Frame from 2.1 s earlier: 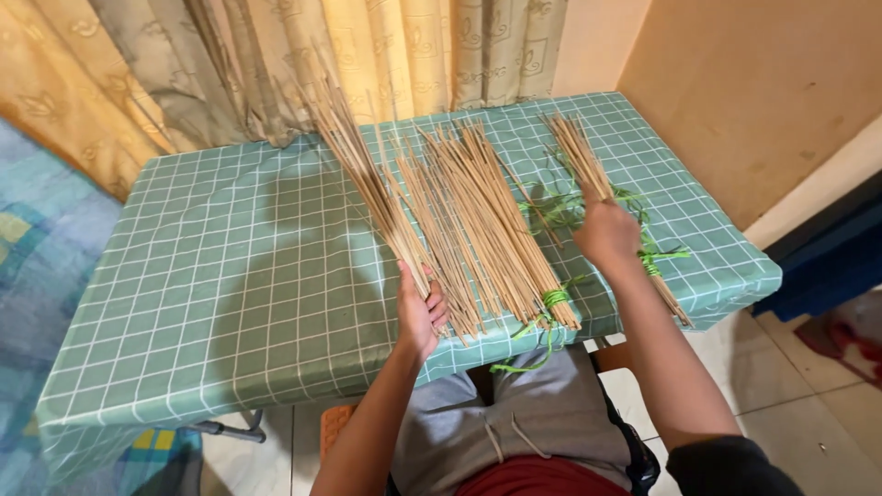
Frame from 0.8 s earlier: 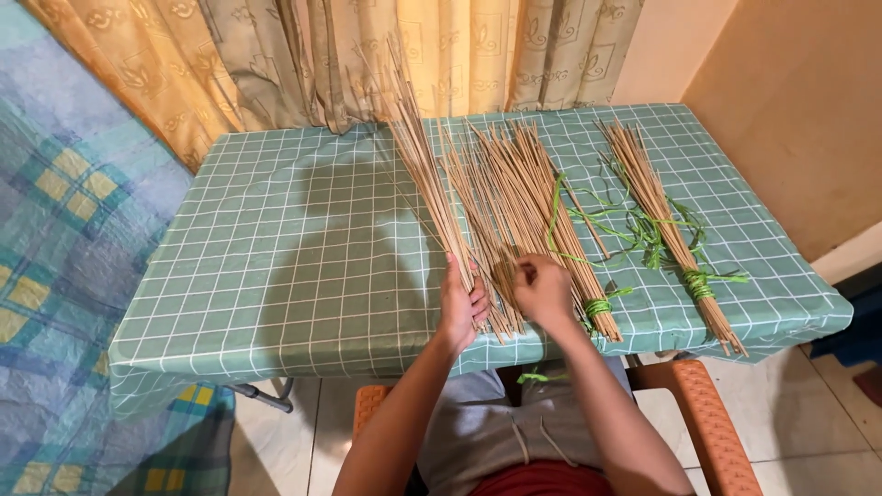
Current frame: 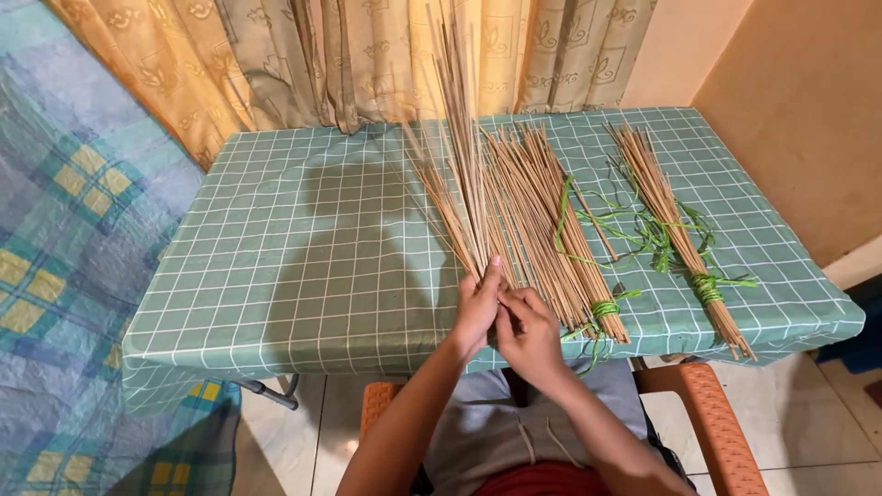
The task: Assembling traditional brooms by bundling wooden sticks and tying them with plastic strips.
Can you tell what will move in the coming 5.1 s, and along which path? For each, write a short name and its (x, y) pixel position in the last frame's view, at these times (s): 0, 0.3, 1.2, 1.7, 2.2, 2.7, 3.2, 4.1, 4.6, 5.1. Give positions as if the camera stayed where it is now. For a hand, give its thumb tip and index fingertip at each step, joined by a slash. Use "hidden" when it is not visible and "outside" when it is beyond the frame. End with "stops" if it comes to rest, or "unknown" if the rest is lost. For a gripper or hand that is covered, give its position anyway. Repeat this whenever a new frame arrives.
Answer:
large bundle of thin wooden sticks: (469, 172) (456, 181) (441, 197) (434, 197) (439, 195) (439, 177) (378, 175) (496, 178) (495, 190) (397, 205)
green plastic strip: (561, 218) (561, 218) (561, 218) (561, 218) (568, 229) (534, 225) (503, 290) (528, 294) (575, 256) (585, 254)
left hand: (497, 255)/(505, 283) (490, 247)/(495, 278) (485, 247)/(490, 282) (487, 252)/(491, 292) (488, 259)/(495, 285) (491, 254)/(507, 280) (448, 246)/(460, 263) (513, 263)/(521, 275) (528, 275)/(506, 318) (513, 281)/(502, 315)
right hand: (499, 309)/(494, 300) (524, 304)/(516, 289) (500, 347)/(511, 327) (500, 343)/(512, 323) (593, 275)/(591, 265) (549, 272)/(535, 265) (542, 335)/(543, 338) (516, 295)/(514, 297) (568, 273)/(576, 251) (582, 264)/(571, 261)

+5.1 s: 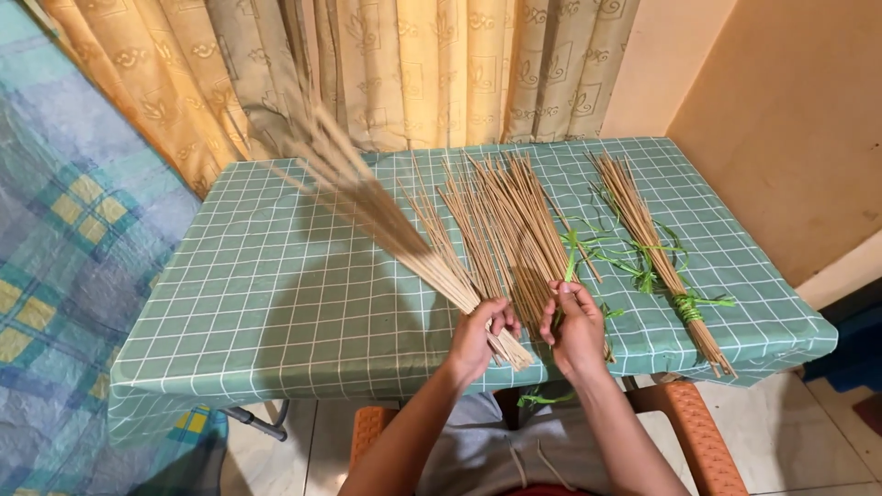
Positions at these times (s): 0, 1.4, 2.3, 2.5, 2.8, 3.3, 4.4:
large bundle of thin wooden sticks: (390, 231) (350, 306) (364, 282) (363, 287) (366, 296) (337, 283) (315, 289)
green plastic strip: (568, 276) (495, 289) (514, 296) (520, 295) (500, 296) (509, 297) (483, 294)
left hand: (502, 303)/(492, 337) (479, 279)/(496, 301) (499, 297)/(505, 316) (506, 288)/(514, 306) (484, 275)/(501, 294) (500, 286)/(506, 301) (467, 272)/(477, 292)
right hand: (567, 286)/(557, 283) (509, 321)/(520, 313) (538, 302)/(532, 305) (536, 282)/(529, 280) (502, 325)/(499, 328) (526, 288)/(518, 289) (519, 326)/(506, 322)

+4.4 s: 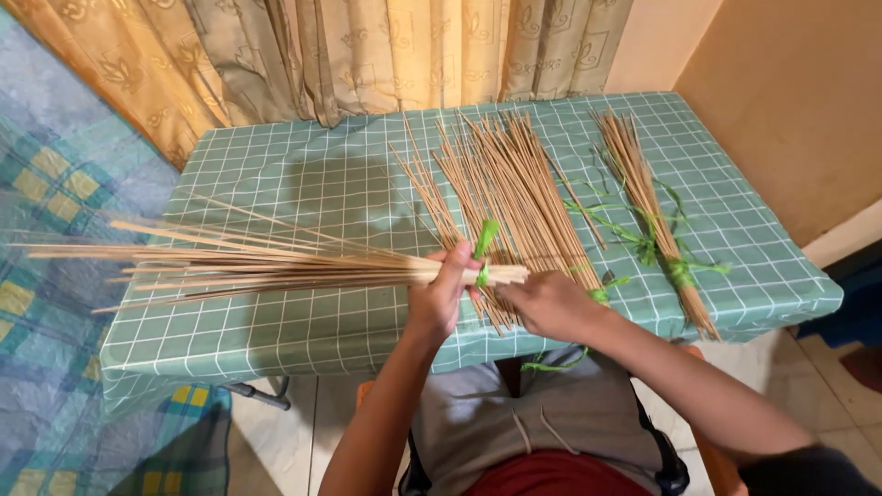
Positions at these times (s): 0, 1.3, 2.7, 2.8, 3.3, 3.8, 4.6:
large bundle of thin wooden sticks: (303, 269) (332, 270) (349, 264) (335, 279) (325, 261) (352, 269) (309, 271)
green plastic strip: (484, 267) (495, 279) (510, 293) (509, 286) (506, 274) (490, 281) (484, 272)
left hand: (466, 245)/(477, 265) (479, 257)/(489, 275) (484, 273)/(493, 294) (482, 272)/(495, 292) (490, 266)/(495, 281) (471, 252)/(479, 260) (468, 250)/(477, 267)
right hand: (521, 298)/(507, 294) (513, 272)/(523, 272) (539, 235)/(530, 243) (532, 254)/(518, 257) (516, 304)/(519, 312) (490, 320)/(483, 334) (491, 328)/(470, 324)

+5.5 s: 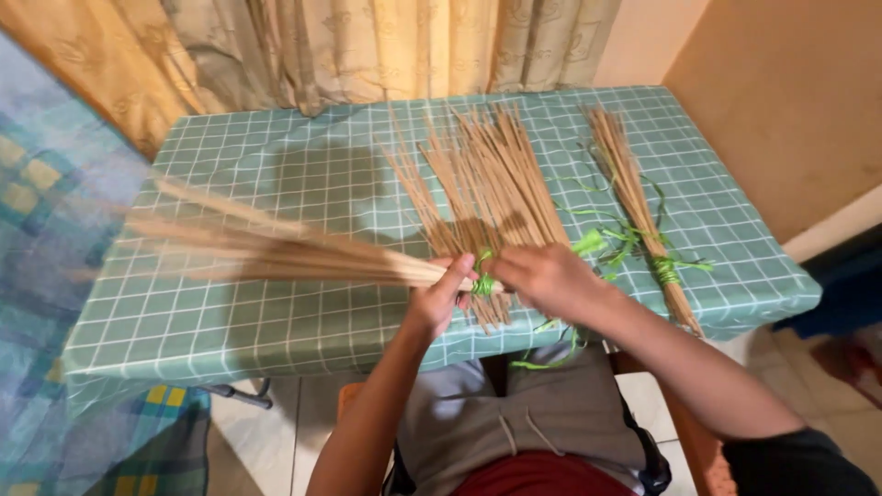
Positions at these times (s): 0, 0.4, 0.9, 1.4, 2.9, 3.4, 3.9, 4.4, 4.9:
large bundle of thin wooden sticks: (317, 258) (298, 269) (288, 266) (310, 264) (330, 253) (331, 252) (317, 283) (292, 286) (329, 272)
green plastic strip: (484, 282) (472, 274) (491, 283) (499, 277) (493, 293) (498, 296) (501, 290) (497, 292) (502, 300)
left hand: (467, 258)/(470, 270) (449, 245)/(462, 267) (478, 267)/(482, 284) (482, 282)/(492, 272) (492, 273)/(485, 270) (495, 277)/(487, 274) (504, 289)/(495, 269) (496, 283)/(495, 273) (493, 290)/(496, 274)
right hand: (508, 278)/(492, 276) (494, 324)/(482, 324) (500, 267)/(494, 260) (510, 253)/(522, 235) (500, 284)/(495, 267) (490, 280)/(493, 270) (500, 271)/(502, 266) (503, 275)/(501, 272) (502, 277)/(497, 273)

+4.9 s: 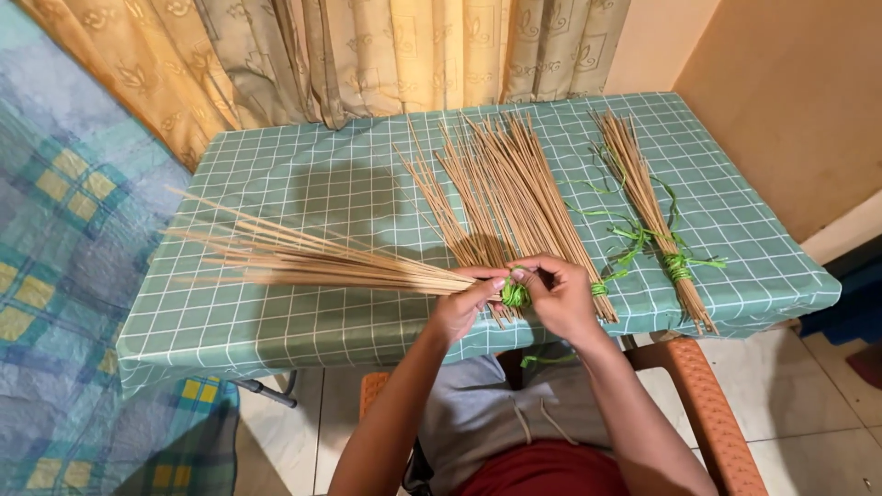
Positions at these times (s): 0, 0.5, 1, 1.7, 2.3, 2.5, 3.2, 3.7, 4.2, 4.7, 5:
large bundle of thin wooden sticks: (351, 267) (344, 257) (320, 269) (302, 290) (336, 289) (334, 284) (335, 253) (346, 232) (350, 241) (354, 245) (351, 237)
green plastic strip: (514, 293) (517, 286) (511, 279) (501, 273) (497, 253) (492, 256) (486, 269) (468, 276) (489, 276) (470, 261) (482, 266)
left hand: (505, 285)/(508, 270) (513, 286)/(515, 270) (509, 283)/(506, 273) (511, 272)/(515, 265) (492, 263)/(482, 238) (489, 256)/(477, 237) (476, 250)/(462, 246) (467, 251)/(448, 242) (485, 256)/(471, 247) (467, 255)/(451, 242) (474, 256)/(461, 246)
right hand: (513, 271)/(508, 267) (518, 272)/(507, 268) (516, 275)/(507, 275) (508, 277)/(499, 280) (504, 274)/(498, 275) (504, 276)/(496, 276) (496, 289)/(487, 293) (492, 292)/(484, 298) stops

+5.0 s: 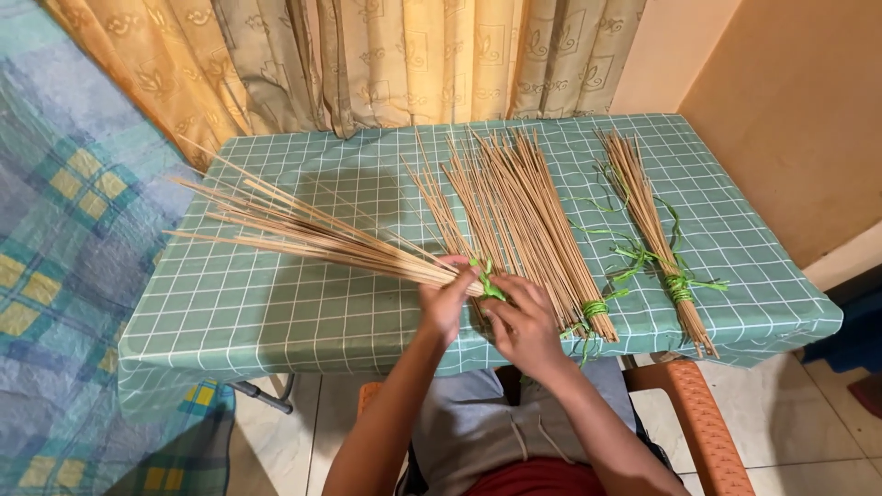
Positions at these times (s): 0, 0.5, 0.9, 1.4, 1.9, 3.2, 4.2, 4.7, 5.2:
large bundle of thin wooden sticks: (358, 248) (441, 200) (602, 211) (595, 228) stops
green plastic strip: (489, 285) hidden hidden hidden (635, 300) stops
stick bundle with green binding: (558, 234) (558, 234) (558, 234) (558, 234) (575, 224) (570, 235) stops
left hand: (478, 270)/(466, 261) (497, 284)/(496, 259) (469, 267)/(471, 260) (465, 265)/(469, 263) (460, 260)/(464, 260) (462, 257)/(484, 285) (468, 258)/(487, 285) (465, 261)/(479, 283) (457, 258)/(470, 283)
right hand: (490, 307)/(483, 308) (519, 294)/(512, 269) (612, 277)/(611, 248) (612, 274)/(618, 260) (594, 280)/(596, 270) (481, 319)/(484, 307) (495, 304)/(487, 296) (492, 314)/(494, 307) (511, 297)/(509, 293)

